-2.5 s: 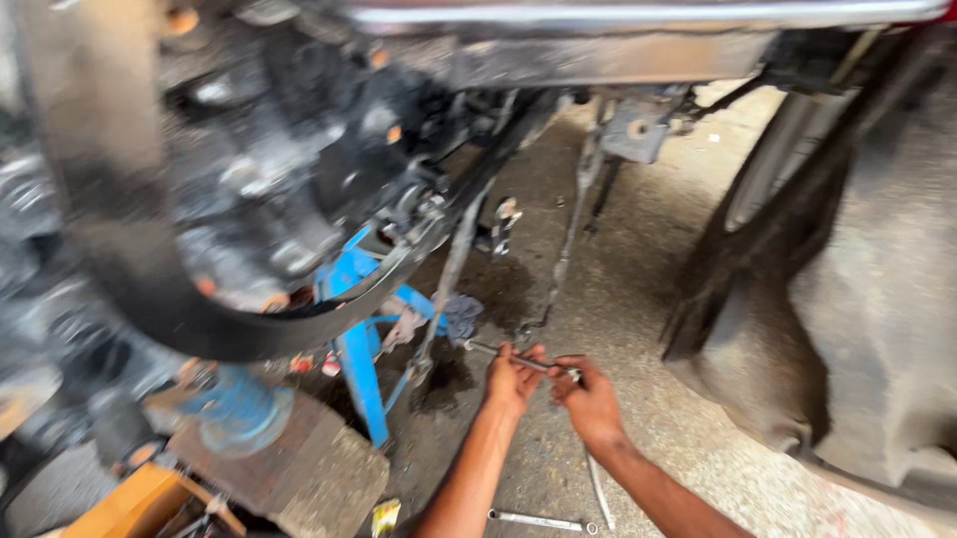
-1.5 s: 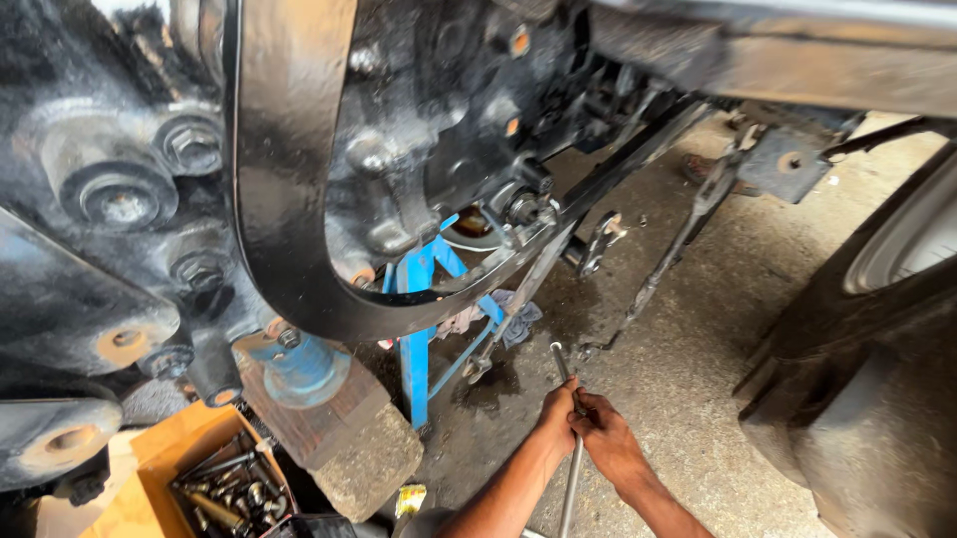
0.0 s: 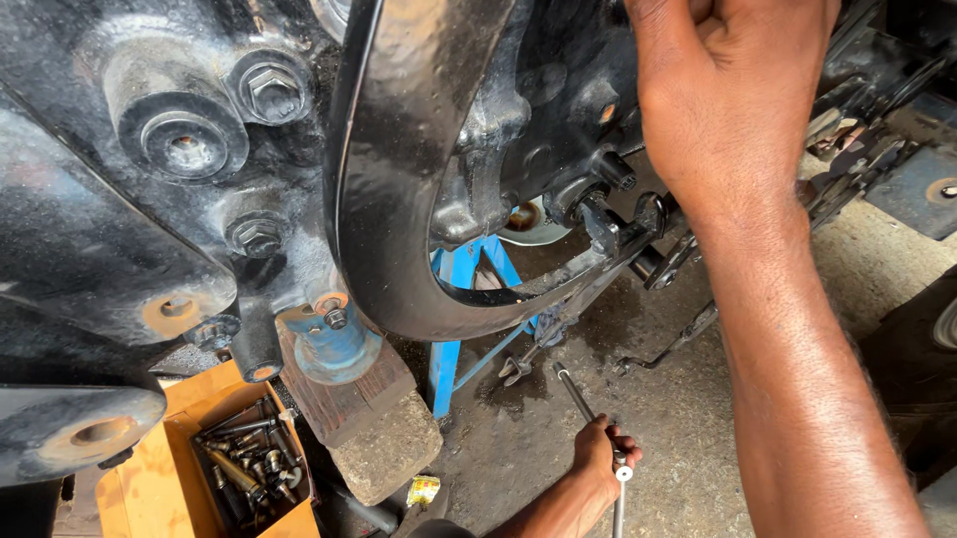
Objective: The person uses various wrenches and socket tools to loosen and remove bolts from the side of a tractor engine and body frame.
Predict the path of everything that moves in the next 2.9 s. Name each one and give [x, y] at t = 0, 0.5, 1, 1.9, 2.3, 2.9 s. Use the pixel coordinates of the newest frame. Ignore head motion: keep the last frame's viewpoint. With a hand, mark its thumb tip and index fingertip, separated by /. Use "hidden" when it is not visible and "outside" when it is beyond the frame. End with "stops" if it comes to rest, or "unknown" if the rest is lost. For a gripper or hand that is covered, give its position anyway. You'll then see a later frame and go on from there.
long socket wrench with extension bar: [595, 423] [595, 424] [587, 429] [620, 468] [613, 533] [613, 533]
left hand: [601, 419]/[615, 432] [606, 424]/[618, 435] [601, 437]/[609, 442] [637, 507]/[625, 494] [673, 464]/[709, 476] outside
right hand: outside/[670, 49] outside/[648, 11] outside/[607, 22] [641, 22]/outside outside [643, 15]/[610, 10]

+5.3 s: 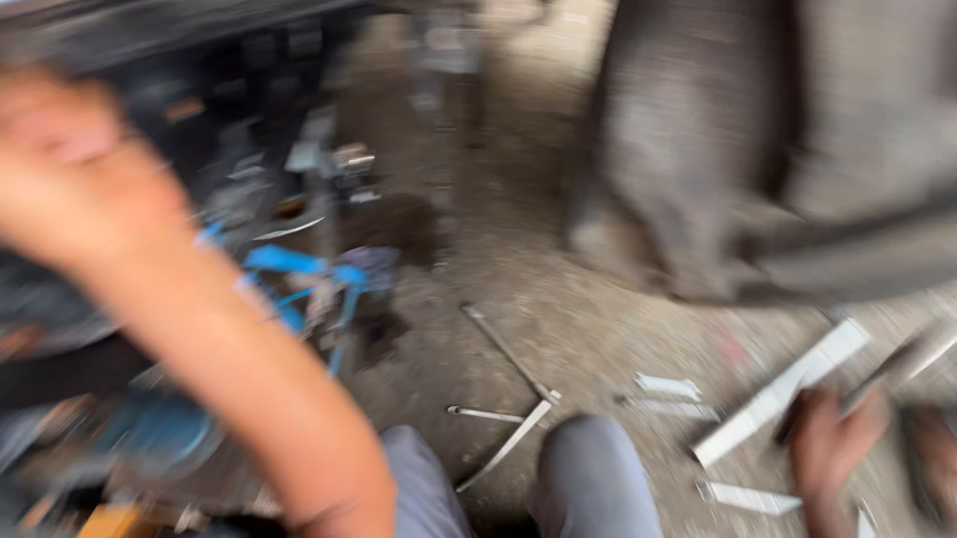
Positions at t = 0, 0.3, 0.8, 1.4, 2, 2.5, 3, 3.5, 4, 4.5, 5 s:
chrome ratchet with black grip: [894, 366] [515, 452] [359, 416] stops
right hand: [827, 386]/[806, 403] [546, 439]/[545, 445] [72, 101]/[34, 48] outside outside outside outside/[3, 68] outside outside outside outside/[1, 82]

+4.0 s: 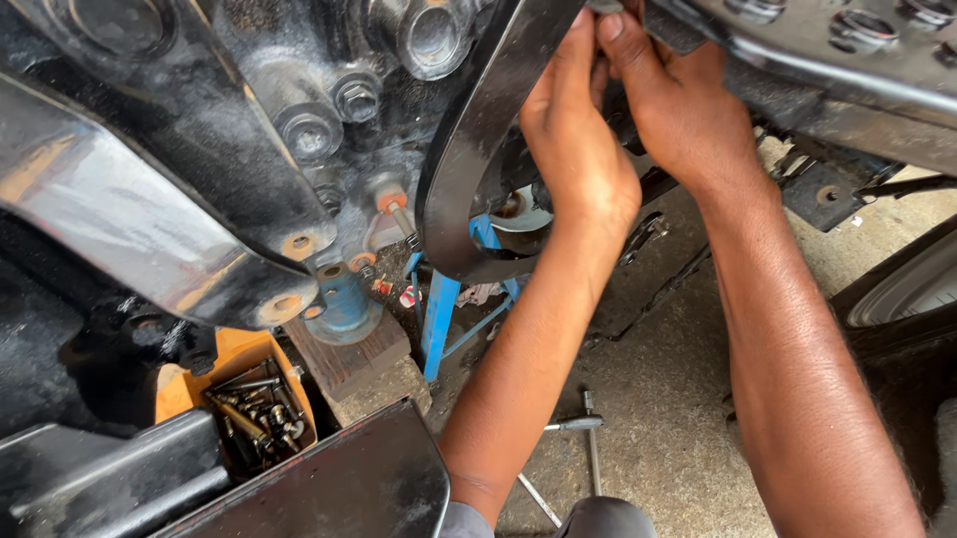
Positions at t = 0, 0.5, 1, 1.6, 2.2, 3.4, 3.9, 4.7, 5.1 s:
left hand: [572, 36]/[600, 15] [572, 44]/[588, 12] [554, 41]/[585, 10] [566, 32]/[585, 2] [563, 16]/outside [554, 33]/[588, 10] [555, 26]/[599, 9] [561, 21]/outside [587, 15]/outside
right hand: [617, 40]/[617, 13] [613, 37]/[612, 19] [615, 20]/[610, 51] [603, 24]/[646, 12] [601, 8]/[657, 44] outside [619, 34]/[635, 76] [623, 37]/[612, 15] [627, 14]/[610, 4]

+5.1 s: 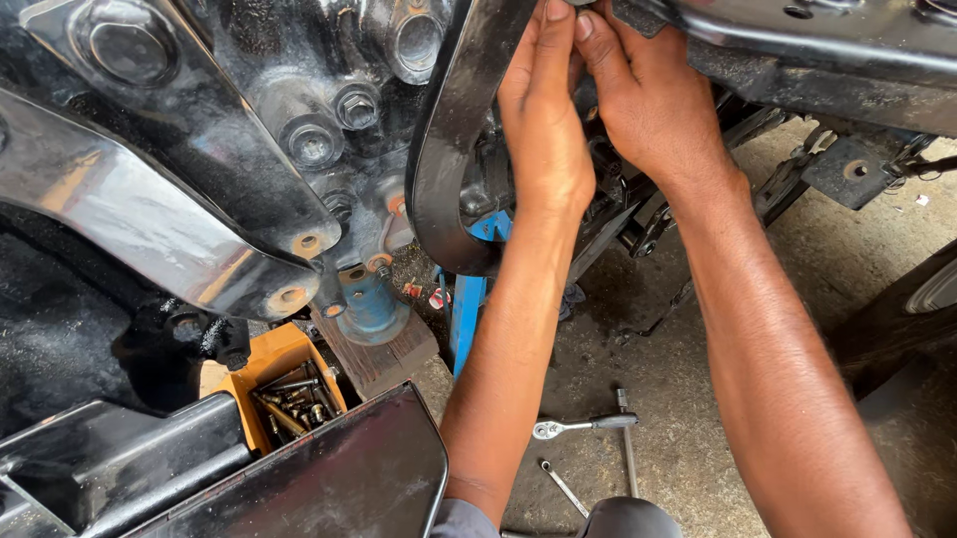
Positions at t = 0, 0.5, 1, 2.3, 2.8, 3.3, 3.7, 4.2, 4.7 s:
left hand: [555, 25]/outside [555, 22]/outside [538, 30]/outside [540, 31]/outside [524, 25]/outside [530, 30]/[559, 7] [532, 34]/[552, 8] [544, 31]/[561, 12] [539, 28]/[562, 6]
right hand: [589, 21]/[577, 11] [583, 47]/[610, 15] [574, 11]/outside [586, 26]/[595, 3] [582, 25]/[596, 5] [579, 30]/[594, 1] [570, 32]/[589, 24] [606, 16]/[604, 6] [599, 8]/[594, 41]

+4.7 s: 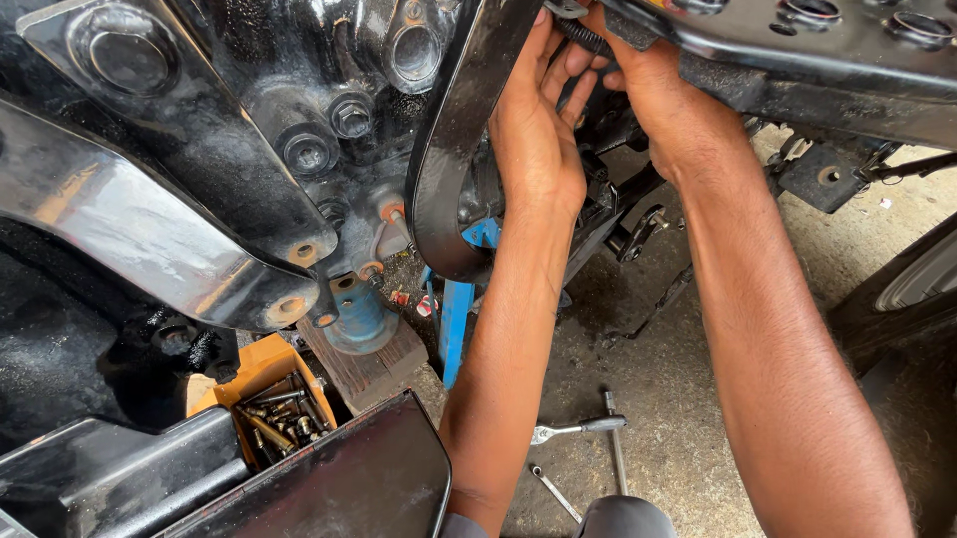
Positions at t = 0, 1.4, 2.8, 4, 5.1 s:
left hand: [529, 39]/[551, 17] [527, 50]/[557, 21] [582, 20]/outside [566, 26]/[567, 21] [536, 43]/[545, 30]
right hand: [588, 19]/[583, 51] [599, 12]/[597, 18] [593, 53]/[588, 34] [591, 66]/[600, 75] [575, 32]/[573, 35]

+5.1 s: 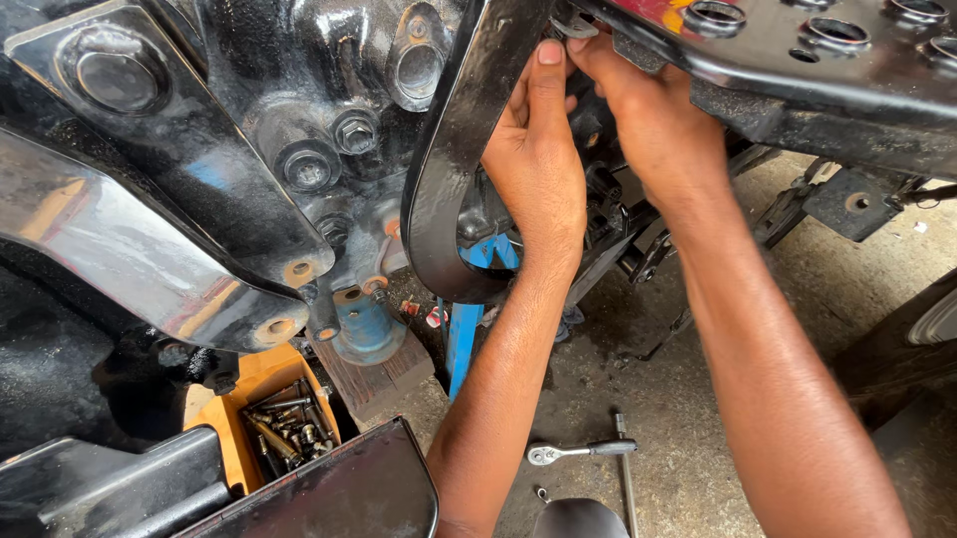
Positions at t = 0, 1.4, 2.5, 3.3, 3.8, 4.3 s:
left hand: [543, 60]/[553, 47] [543, 71]/[553, 42] [546, 61]/[562, 35] [556, 54]/[570, 31] [543, 55]/[574, 34] [547, 59]/[573, 46]
right hand: [584, 49]/[582, 52] [573, 59]/[571, 33] [583, 61]/[588, 50] [589, 52]/[588, 51] [579, 65]/[589, 60] [571, 80]/[583, 66]

